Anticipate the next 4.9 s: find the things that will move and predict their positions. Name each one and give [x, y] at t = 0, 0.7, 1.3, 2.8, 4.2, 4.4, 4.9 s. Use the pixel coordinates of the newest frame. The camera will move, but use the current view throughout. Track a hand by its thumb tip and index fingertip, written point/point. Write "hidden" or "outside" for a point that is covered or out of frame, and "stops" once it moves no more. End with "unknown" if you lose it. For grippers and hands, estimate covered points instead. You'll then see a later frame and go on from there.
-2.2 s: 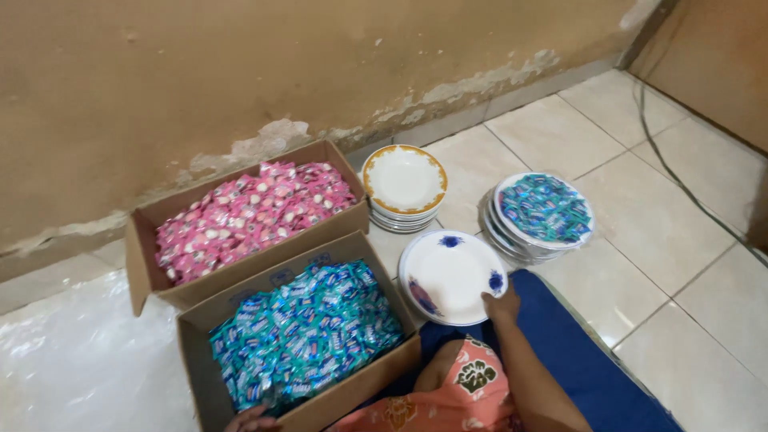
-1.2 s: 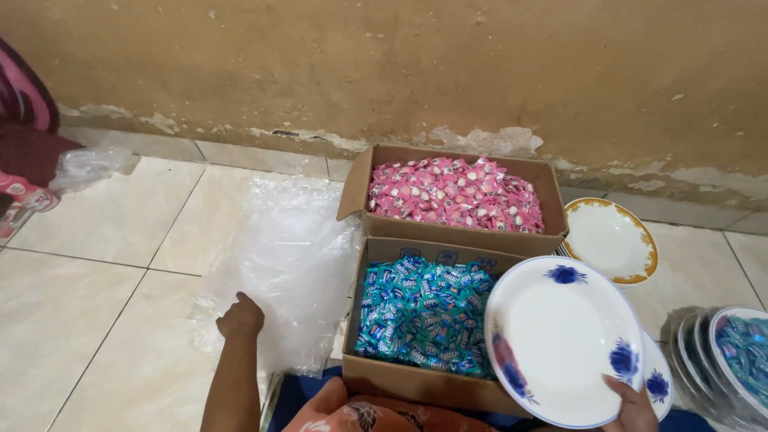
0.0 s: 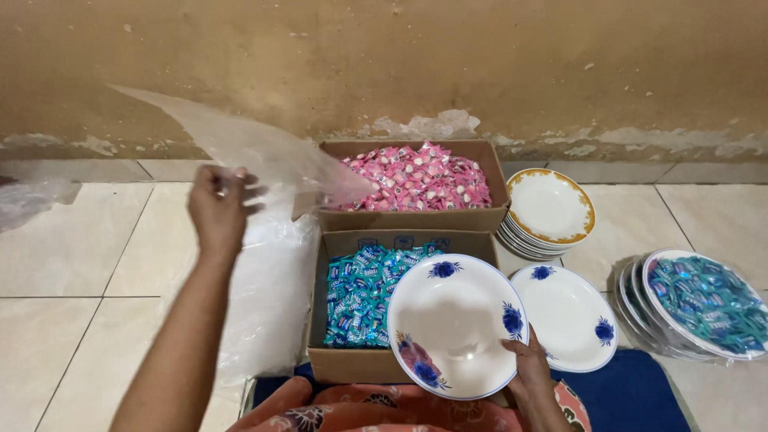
white plate with blue flowers: [457, 326] [435, 381] [428, 350] [417, 318] [416, 308] stops
clear plastic bag: [258, 150] [398, 242] [389, 244] [410, 244] [416, 312] [417, 316] [421, 325]
left hand: [241, 169]/[232, 178] [355, 256]/[350, 268] [366, 282]/[368, 283] [372, 318]/[374, 302] [374, 323]/[377, 316] [377, 330]/[378, 315] [362, 355]/[360, 349]
right hand: [501, 345]/[512, 314] [494, 397]/[493, 368] [479, 368]/[466, 351] [476, 344]/[477, 301] [472, 343]/[474, 333] [477, 347]/[478, 328] [496, 383]/[495, 365]

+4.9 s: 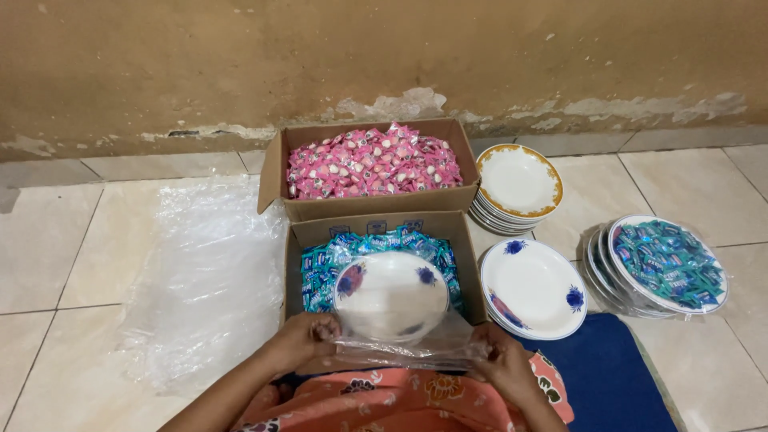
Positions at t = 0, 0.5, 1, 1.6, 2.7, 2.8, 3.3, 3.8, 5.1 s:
left hand: [338, 349]/[336, 342] [335, 324]/[341, 320] [333, 321]/[333, 323] [341, 340]/[344, 333] [341, 312]/[343, 312] [334, 307]/[338, 307] [348, 321]/[355, 322] [345, 313]/[347, 308] [329, 308]/[337, 303]
right hand: [473, 362]/[471, 345] [466, 379]/[458, 378] [457, 333]/[452, 322] [462, 334]/[461, 336] [458, 300]/[457, 295] [451, 313]/[450, 311] [473, 325]/[465, 326] [453, 302]/[449, 303] [440, 320]/[442, 328]

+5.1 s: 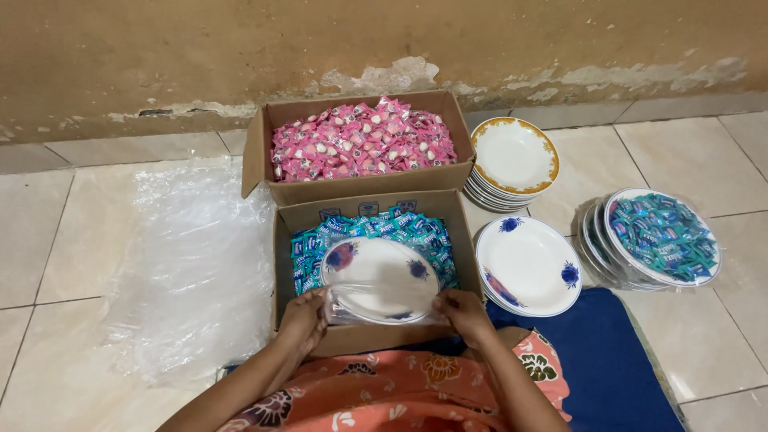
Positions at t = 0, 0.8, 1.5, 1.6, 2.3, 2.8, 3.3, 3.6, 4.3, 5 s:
white plate with blue flowers: [379, 280] [377, 276] [375, 276] [375, 276] [376, 270] [375, 258] [374, 267] [384, 262] [371, 264] [371, 264]
clear plastic bag: [380, 290] [380, 287] [375, 288] [375, 287] [378, 283] [378, 261] [376, 281] [388, 277] [374, 279] [374, 279]
left hand: [322, 293]/[330, 287] [334, 299]/[329, 298] [344, 309]/[353, 316] [338, 310]/[349, 287] [313, 284]/[309, 274] [366, 319]/[360, 299] [344, 322]/[345, 306] [315, 318]/[323, 307] [321, 307]/[328, 295] [313, 303]/[317, 294]
right hand: [435, 301]/[437, 309] [433, 284]/[436, 276] [395, 304]/[396, 303] [401, 304]/[394, 268] [448, 260]/[439, 259] [397, 314]/[401, 294] [409, 296]/[408, 275] [420, 298]/[424, 269] [440, 295]/[432, 277] [434, 281]/[433, 276]

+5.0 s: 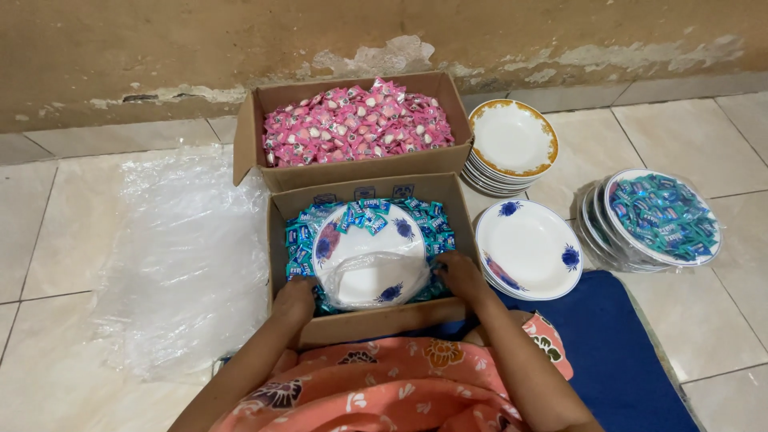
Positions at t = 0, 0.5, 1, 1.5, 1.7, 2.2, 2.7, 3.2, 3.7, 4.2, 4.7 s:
blue wrapped candy: hidden [309, 276] [312, 276] [356, 282] [359, 275] [350, 277] [350, 277] [350, 277] [350, 277] [350, 277] hidden
blue wrapped candy: hidden [442, 255] [444, 254] [444, 258] [443, 256] [384, 279] [374, 265] [374, 265] [374, 265] [374, 265] hidden
blue wrapped candy: hidden hidden hidden hidden hidden hidden hidden hidden [316, 285] [326, 275] [364, 282]
blue wrapped candy: hidden hidden hidden hidden hidden hidden hidden hidden [445, 254] [425, 267] [406, 276]
left hand: [312, 295]/[316, 285] [314, 284]/[311, 271] [321, 281]/[313, 274] [355, 291]/[353, 277] [347, 278]/[346, 255] [329, 314]/[327, 298] [313, 307]/[315, 305] [311, 307]/[313, 302] [318, 289]/[320, 281] [334, 282]/[336, 266] [362, 289]/[366, 267]
right hand: [434, 269]/[432, 264] [439, 261]/[436, 250] [439, 257]/[442, 248] [437, 260]/[436, 252] [438, 260]/[440, 249] [402, 270]/[398, 261] [437, 286]/[432, 280] [443, 259]/[440, 247] [442, 263]/[439, 246] [421, 272]/[421, 259] [417, 280]/[405, 271]

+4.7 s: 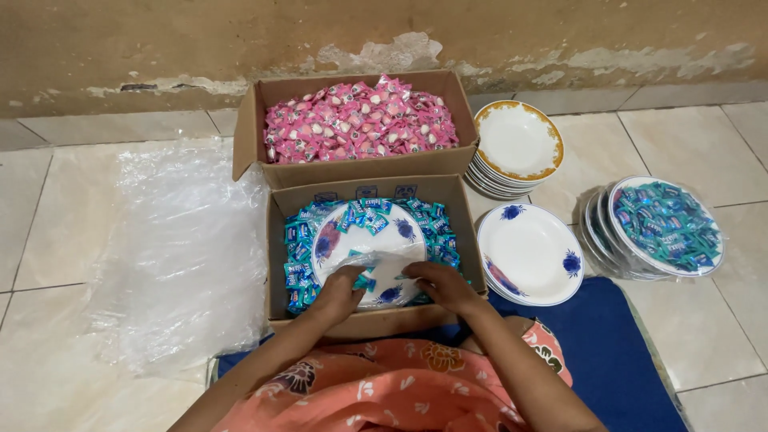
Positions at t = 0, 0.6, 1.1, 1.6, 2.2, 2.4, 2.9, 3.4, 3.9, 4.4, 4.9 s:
blue wrapped candy: [406, 277] [380, 273] [380, 273] [380, 273] [380, 273] [380, 273] [380, 273] hidden hidden hidden hidden
left hand: [361, 290]/[366, 268] [350, 281]/[358, 271] [322, 297]/[303, 278] [314, 309]/[308, 305] [316, 313]/[323, 312] [316, 307]/[317, 303] [312, 285]/[311, 280] [363, 294]/[366, 284] [317, 268]/[319, 263] [318, 305]/[318, 303] [315, 280]/[310, 272]
right hand: [417, 283]/[405, 273] [440, 239]/[432, 232] [439, 278]/[431, 265] [444, 261]/[430, 259] [433, 258]/[429, 247] [435, 257]/[429, 245] [439, 258]/[432, 246] [407, 276]/[400, 264] [410, 262]/[401, 244] [440, 286]/[433, 273] [442, 265]/[431, 255]

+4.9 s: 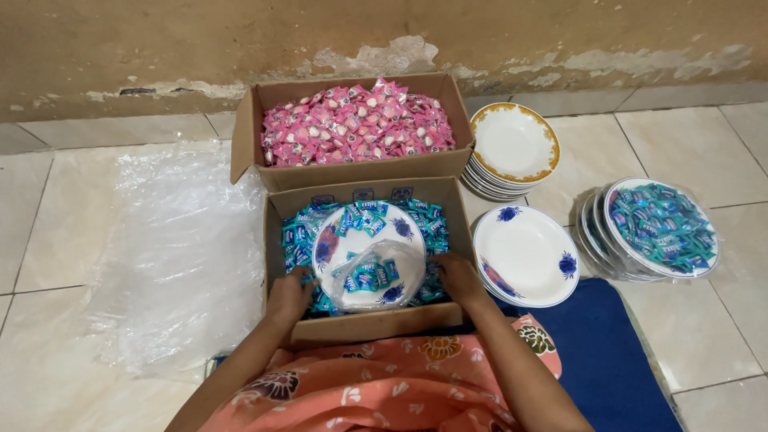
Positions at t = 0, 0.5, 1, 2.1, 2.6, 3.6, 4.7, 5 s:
left hand: [313, 282]/[309, 274] [357, 281]/[363, 274] [327, 265]/[331, 256] [304, 295]/[310, 294] [307, 281]/[312, 279] [313, 288]/[306, 280] [317, 290]/[315, 281] [347, 285]/[349, 272]
right hand: [440, 268]/[429, 258] [439, 268]/[432, 256] [401, 282]/[388, 264] [435, 271]/[431, 266] [442, 257]/[445, 251] [414, 259]/[402, 256] [438, 260]/[437, 252] [436, 264]/[434, 249]

